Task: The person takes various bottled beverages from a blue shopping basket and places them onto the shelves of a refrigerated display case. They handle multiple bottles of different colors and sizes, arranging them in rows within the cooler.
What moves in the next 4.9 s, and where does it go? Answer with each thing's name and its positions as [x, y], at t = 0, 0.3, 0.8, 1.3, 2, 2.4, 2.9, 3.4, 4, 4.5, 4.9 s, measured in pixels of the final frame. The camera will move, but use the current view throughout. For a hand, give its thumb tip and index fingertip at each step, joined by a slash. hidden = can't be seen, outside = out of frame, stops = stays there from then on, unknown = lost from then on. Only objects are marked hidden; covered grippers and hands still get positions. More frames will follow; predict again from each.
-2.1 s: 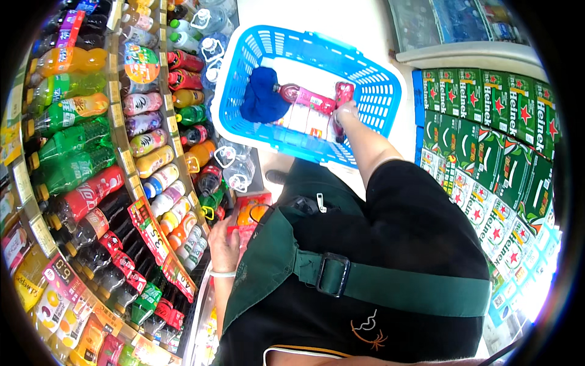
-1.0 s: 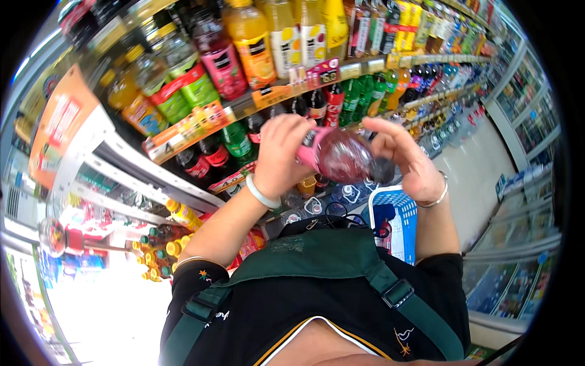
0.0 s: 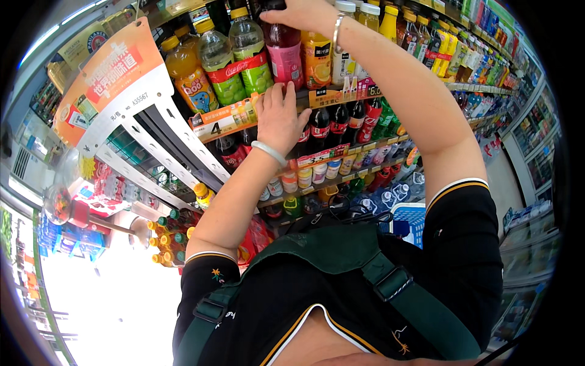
pink-label red juice bottle: [400, 251] [400, 251] [400, 251] [400, 251] [397, 254] [425, 183] [370, 109] [290, 52] [277, 58] [283, 64] [295, 59]
left hand: [305, 110]/[290, 83] [305, 118]/[294, 92] [292, 121]/[291, 94] [318, 196]/[326, 188] [337, 216]/[344, 211] [394, 212]/[393, 185] [351, 164]/[334, 117] [248, 12]/[235, 9] [241, 14]/[235, 7] [239, 18]/[236, 10] [279, 86]/[288, 66]
right hand: [262, 14]/[282, 5] [273, 14]/[284, 11] [312, 47]/[311, 32] [409, 278]/[409, 280] [392, 254]/[386, 257] [420, 200]/[405, 183] [386, 78]/[390, 68] [275, 1]/outside [246, 4]/[261, 1] [264, 21]/[277, 6] [378, 194]/[382, 186]

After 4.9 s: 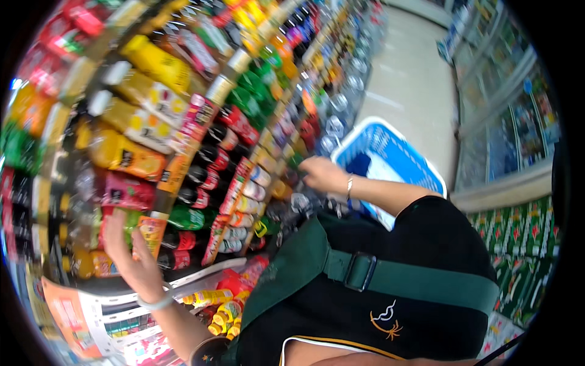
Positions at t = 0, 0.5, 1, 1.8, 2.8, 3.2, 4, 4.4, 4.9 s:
dark blue cloth: [358, 166] [358, 166] [358, 166] [358, 166] [369, 155] [381, 139] [306, 195] [300, 163] [268, 173]
cola bottle with beige and red label: [225, 138] [225, 138] [225, 138] [225, 138] [225, 145] [233, 153] [278, 196] [256, 201] [215, 202]
left hand: [133, 231]/[120, 214] [269, 219]/[269, 210] [287, 250]/[285, 241] [262, 246]/[258, 239] [213, 135]/[202, 144] [237, 151]/[219, 152] [291, 192]/[269, 185] [226, 200]/[211, 194] [247, 191]/[230, 186]
right hand: [304, 180]/[302, 169] [364, 214]/[363, 209] [389, 207]/[382, 197] [395, 175]/[398, 176] [381, 159]/[377, 155] [396, 144]/[391, 139] [337, 203]/[304, 181] [290, 143]/[276, 153] [265, 174]/[248, 150]

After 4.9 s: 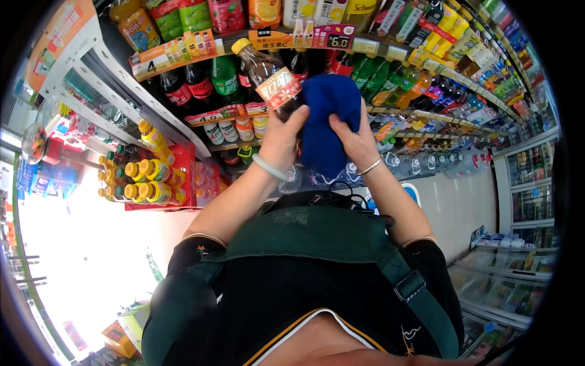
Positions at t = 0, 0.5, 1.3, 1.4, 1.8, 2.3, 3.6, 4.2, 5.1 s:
dark blue cloth: [327, 121] [333, 63] [324, 136] [323, 141] [330, 138] [344, 172] [288, 183] [261, 188] [323, 91]
cola bottle with beige and red label: [276, 86] [325, 132] [284, 90] [281, 96] [306, 120] [345, 131] [385, 220] [378, 223] hidden
left hand: [306, 108]/[296, 93] [336, 156]/[324, 119] [272, 105]/[303, 99] [266, 115]/[296, 107] [315, 147]/[298, 116] [330, 163]/[318, 135] [277, 163]/[271, 166] [247, 172]/[244, 175] [252, 163]/[253, 153]
right hand: [333, 116]/[340, 92] [363, 45]/[368, 33] [308, 151]/[321, 113] [308, 153]/[320, 117] [359, 104]/[348, 84] [358, 99]/[350, 86] [381, 226]/[392, 221] [367, 189]/[368, 183] [320, 80]/[325, 68]

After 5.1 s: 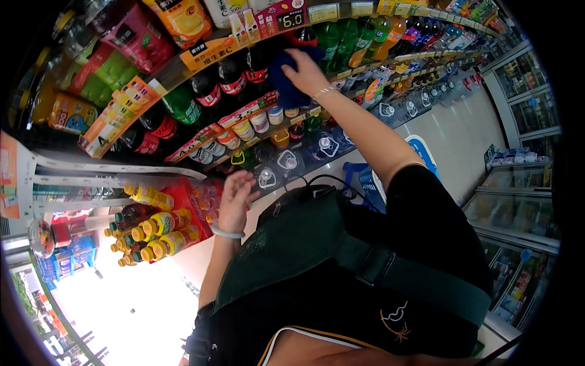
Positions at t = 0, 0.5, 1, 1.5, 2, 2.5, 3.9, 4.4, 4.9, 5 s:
dark blue cloth: [292, 75] [296, 81] [299, 86] [302, 92] [274, 139] [255, 143] [236, 172] [237, 171] [249, 150] [256, 135]
cola bottle with red and black label: [257, 69] [257, 69] [257, 69] [257, 69] [257, 69] [257, 69] hidden [266, 54] [278, 55] [278, 55]
left hand: [248, 184]/[245, 172] [254, 215]/[253, 208] [249, 192]/[249, 184] [244, 196]/[243, 188] [244, 147]/[263, 138] [232, 147]/[256, 129] [217, 183]/[231, 167] [219, 182]/[232, 165] [234, 156]/[245, 144] [237, 145]/[250, 132]
right hand: [286, 65]/[286, 49] [270, 65]/[266, 61] [280, 78]/[278, 79] [305, 80]/[297, 76] [286, 123]/[261, 115] [267, 141]/[253, 130] [254, 32]/[252, 20] [261, 36]/[255, 24] [263, 145]/[240, 120] [261, 136]/[250, 112]

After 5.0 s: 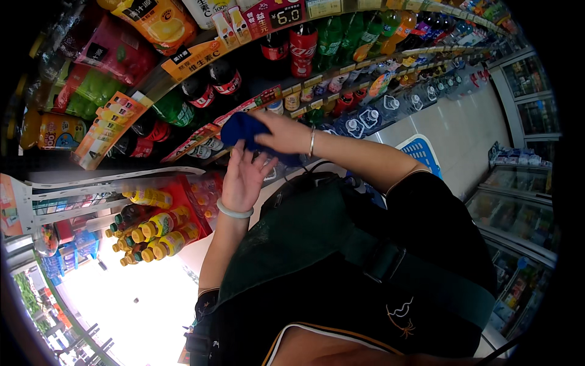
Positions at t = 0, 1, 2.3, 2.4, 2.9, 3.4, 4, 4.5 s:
dark blue cloth: [252, 135] hidden [217, 191] [209, 206] [218, 219] [220, 211] [222, 207] [221, 213]
cola bottle with red and black label: [275, 48] [275, 48] hidden hidden hidden hidden [275, 46] [246, 56]
cola bottle with red and black label: [226, 79] [226, 79] [231, 73] [224, 76] [243, 66] [225, 80] stops
left hand: [232, 149]/[247, 133] [235, 179]/[236, 162] [192, 197]/[203, 177] [188, 215]/[195, 195] [196, 228]/[203, 210] [196, 219]/[205, 199] [198, 215]/[209, 195] [198, 222]/[207, 202]
right hand: [257, 137]/[246, 112] [256, 75]/[254, 72] [213, 57]/[217, 33] [202, 56]/[206, 32] [231, 44]/[233, 26] [210, 65]/[214, 45] [262, 26]/[267, 9] [236, 29]/[239, 12]

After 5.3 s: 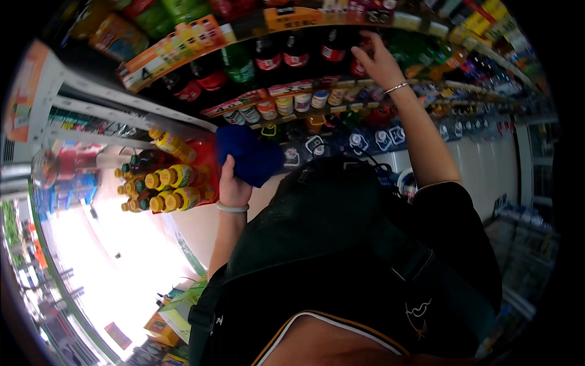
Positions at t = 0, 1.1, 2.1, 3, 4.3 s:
dark blue cloth: [250, 155] [318, 174] [311, 165] [319, 61] [261, 238]
cola bottle with beige and red label: hidden [403, 191] [397, 107] [348, 55] [340, 79]
left hand: [229, 154]/[238, 138] [318, 166]/[313, 147] [317, 147]/[316, 136] [321, 26]/[310, 17] [247, 220]/[241, 213]
right hand: [353, 50]/[360, 35] [392, 201]/[407, 202] [382, 129]/[387, 100] [328, 70]/[344, 48] [299, 132]/[291, 123]

